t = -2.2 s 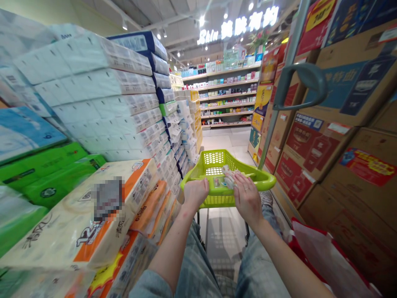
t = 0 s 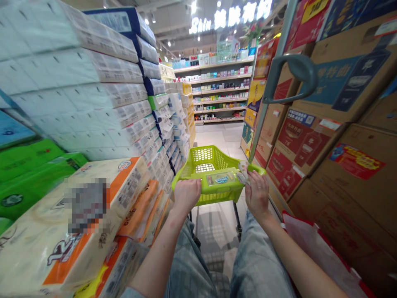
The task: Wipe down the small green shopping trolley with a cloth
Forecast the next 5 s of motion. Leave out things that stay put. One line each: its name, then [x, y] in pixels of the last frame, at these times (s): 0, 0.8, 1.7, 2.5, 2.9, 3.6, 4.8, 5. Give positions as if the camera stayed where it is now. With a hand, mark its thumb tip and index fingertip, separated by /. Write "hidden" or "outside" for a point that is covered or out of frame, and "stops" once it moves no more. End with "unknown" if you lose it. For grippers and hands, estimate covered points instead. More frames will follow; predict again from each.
patterned white cloth: [243, 173] [221, 171] [225, 170] [235, 165] [229, 172] [232, 172] [240, 169] [238, 172]
left hand: [199, 180]/[197, 189] [203, 179]/[198, 188] [201, 179]/[204, 191] [208, 183]/[216, 187] [209, 187]/[203, 171] [215, 185]/[208, 170] [211, 177]/[210, 167] [211, 176]/[216, 176]
right hand: [248, 185]/[245, 174] [225, 175]/[222, 167] [230, 181]/[225, 171] [239, 169]/[233, 164] [235, 185]/[228, 175] [239, 178]/[231, 174] [250, 175]/[240, 170] [248, 181]/[239, 175]

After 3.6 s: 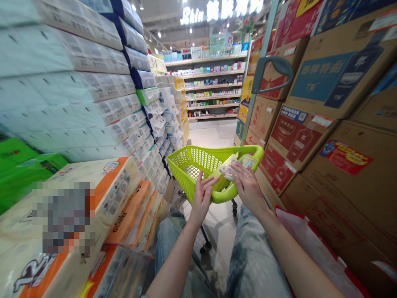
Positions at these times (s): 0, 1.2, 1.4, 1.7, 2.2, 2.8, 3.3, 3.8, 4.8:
small green shopping trolley: [205, 171] [210, 170] [210, 170] [210, 170] [209, 171] [211, 172] [211, 173] [211, 173] [213, 169]
patterned white cloth: [229, 171] [237, 168] [235, 172] [233, 182] [242, 179] [245, 179] [243, 175] [242, 178] [260, 160]
left hand: [211, 186]/[203, 170] [206, 177]/[205, 167] [206, 175]/[212, 175] [206, 176]/[212, 179] [218, 179]/[219, 185] [225, 177]/[227, 183] [225, 176]/[232, 178] [224, 176]/[231, 180] [225, 181]/[231, 183]
right hand: [236, 177]/[227, 173] [247, 174]/[236, 169] [246, 181]/[236, 174] [235, 196]/[231, 183] [243, 171]/[244, 182] [250, 179]/[247, 181] [244, 178]/[243, 175] [245, 186]/[241, 175] [267, 159]/[261, 155]

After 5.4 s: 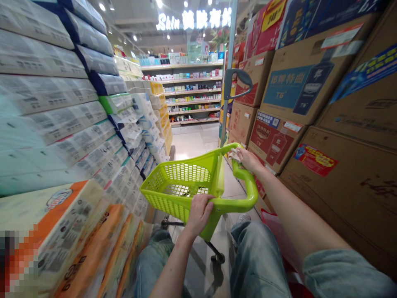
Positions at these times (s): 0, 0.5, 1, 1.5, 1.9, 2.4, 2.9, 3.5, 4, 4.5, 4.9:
small green shopping trolley: [194, 186] [194, 188] [195, 185] [196, 185] [197, 188] [200, 190] [201, 193] [201, 191] [201, 194] [200, 192] [202, 189]
patterned white cloth: [235, 154] [234, 174] [236, 166] [238, 185] [228, 189] [235, 178] [230, 170] [222, 157] [229, 168] [253, 190] [278, 187]
left hand: [212, 202]/[215, 200] [212, 205]/[213, 203] [204, 196]/[205, 192] [202, 198]/[202, 196] [211, 197]/[210, 196] [218, 198]/[219, 198] [220, 202]/[217, 210] [220, 203]/[216, 212] [221, 203]/[216, 209] [220, 200]/[215, 206] [219, 198]/[215, 205]
right hand: [238, 153]/[235, 150] [235, 176]/[232, 165] [236, 166]/[231, 161] [246, 187]/[240, 180] [232, 197]/[227, 185] [238, 175]/[238, 178] [232, 178]/[230, 167] [221, 162]/[221, 154] [233, 176]/[229, 166] [261, 203]/[262, 187] [282, 201]/[286, 188]

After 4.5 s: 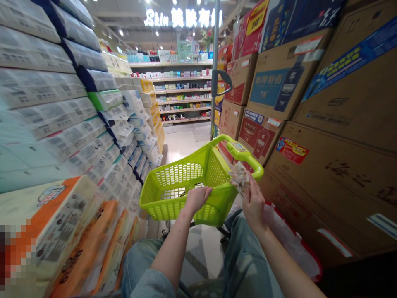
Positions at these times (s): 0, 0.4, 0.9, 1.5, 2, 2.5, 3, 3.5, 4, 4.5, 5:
small green shopping trolley: [194, 183] [195, 180] [195, 180] [195, 179] [194, 179] [191, 178] [187, 178] [185, 179] [187, 177] stops
patterned white cloth: [239, 176] [260, 172] [223, 204] [238, 193] [253, 177] [226, 197] [219, 197] [216, 202] [216, 208] [213, 193] [211, 201]
left hand: [211, 188]/[208, 195] [211, 187]/[207, 194] [209, 187]/[207, 195] [209, 186]/[207, 194] [209, 186]/[206, 194] [208, 185]/[206, 188] [194, 187]/[193, 194] [196, 187]/[194, 193] [197, 186]/[196, 192] [201, 186]/[199, 192] [202, 184]/[201, 191]
right hand: [246, 186]/[247, 173] [263, 183]/[266, 172] [224, 209]/[219, 210] [237, 195]/[234, 193] [253, 177]/[253, 175] [229, 198]/[228, 195] [224, 191]/[228, 183] [217, 198]/[221, 190] [217, 199]/[217, 196] [217, 185]/[218, 182] [215, 191]/[213, 189]

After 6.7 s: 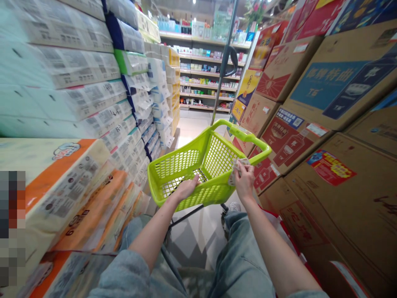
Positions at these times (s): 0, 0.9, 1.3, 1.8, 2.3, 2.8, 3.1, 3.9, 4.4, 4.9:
patterned white cloth: [238, 170] [217, 175] [207, 194] [207, 191] [201, 188] [221, 187] [228, 179] [229, 188] [209, 194] [218, 193]
left hand: [198, 176]/[201, 187] [188, 184]/[185, 197] [187, 182]/[184, 196] [193, 185]/[187, 200] [193, 185]/[188, 196] [193, 186]/[187, 198] [194, 188]/[190, 198] [195, 189]/[190, 201] stops
right hand: [236, 167]/[236, 161] [216, 174]/[214, 172] [213, 186]/[212, 177] [210, 186]/[208, 181] [202, 190]/[200, 190] [223, 178]/[221, 175] [231, 176]/[231, 172] [233, 180]/[231, 179] [214, 189]/[211, 182] [223, 188]/[224, 182]

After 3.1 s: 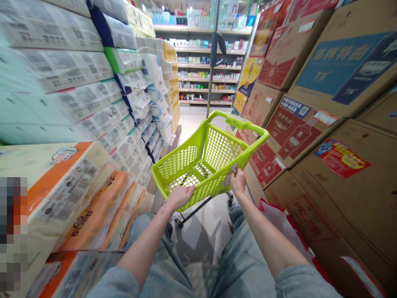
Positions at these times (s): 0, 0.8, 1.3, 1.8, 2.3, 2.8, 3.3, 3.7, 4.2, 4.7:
patterned white cloth: [230, 175] [231, 184] [210, 191] [220, 190] [218, 191] [218, 195] [215, 196] [219, 201] [215, 201] [209, 199]
right hand: [233, 172]/[232, 168] [235, 176]/[233, 175] [215, 186]/[213, 179] [225, 185]/[226, 178] [223, 183]/[222, 180] [222, 188]/[221, 183] [219, 188]/[219, 183] [222, 193]/[221, 188] [218, 194]/[218, 188] [214, 193]/[212, 188]

